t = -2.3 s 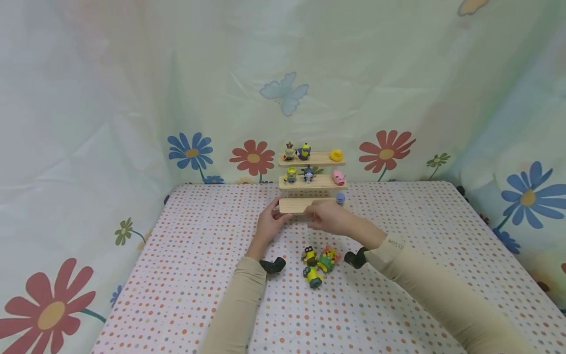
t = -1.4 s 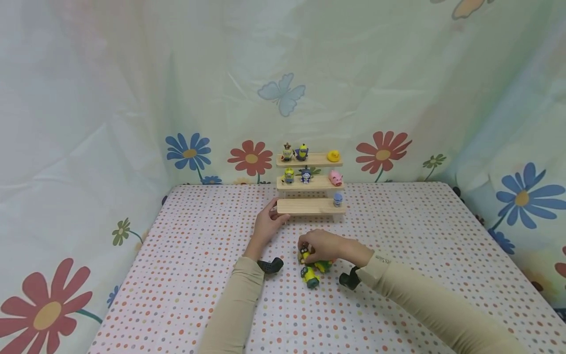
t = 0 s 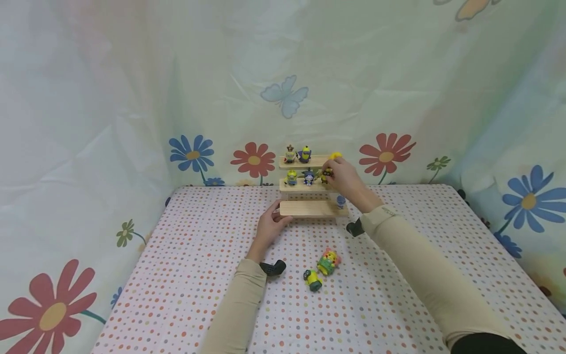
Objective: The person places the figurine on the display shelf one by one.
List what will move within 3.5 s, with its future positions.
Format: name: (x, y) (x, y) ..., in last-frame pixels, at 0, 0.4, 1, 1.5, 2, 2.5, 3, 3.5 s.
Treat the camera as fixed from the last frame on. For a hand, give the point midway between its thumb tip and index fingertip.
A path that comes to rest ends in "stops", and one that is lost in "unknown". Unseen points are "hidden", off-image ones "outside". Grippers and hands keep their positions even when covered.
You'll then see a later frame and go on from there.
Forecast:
pink and green figurine: (329, 262) (329, 262) (329, 262) (329, 262) (329, 261) (326, 260) (332, 205) hidden
right hand: (337, 174) (335, 176) (337, 176) (330, 216) (336, 258) (333, 261) (340, 206) unknown

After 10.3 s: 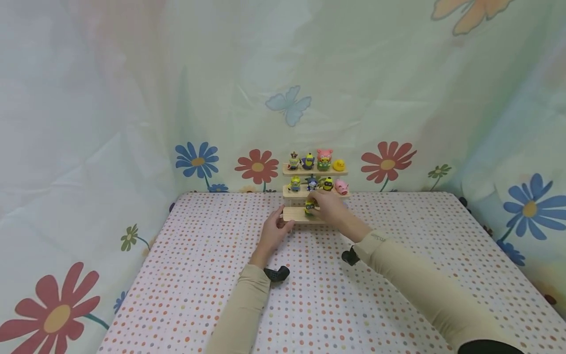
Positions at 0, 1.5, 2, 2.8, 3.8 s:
yellow and green minion figurine: (310, 206) (298, 207) stops
right hand: (321, 207) (307, 206) stops

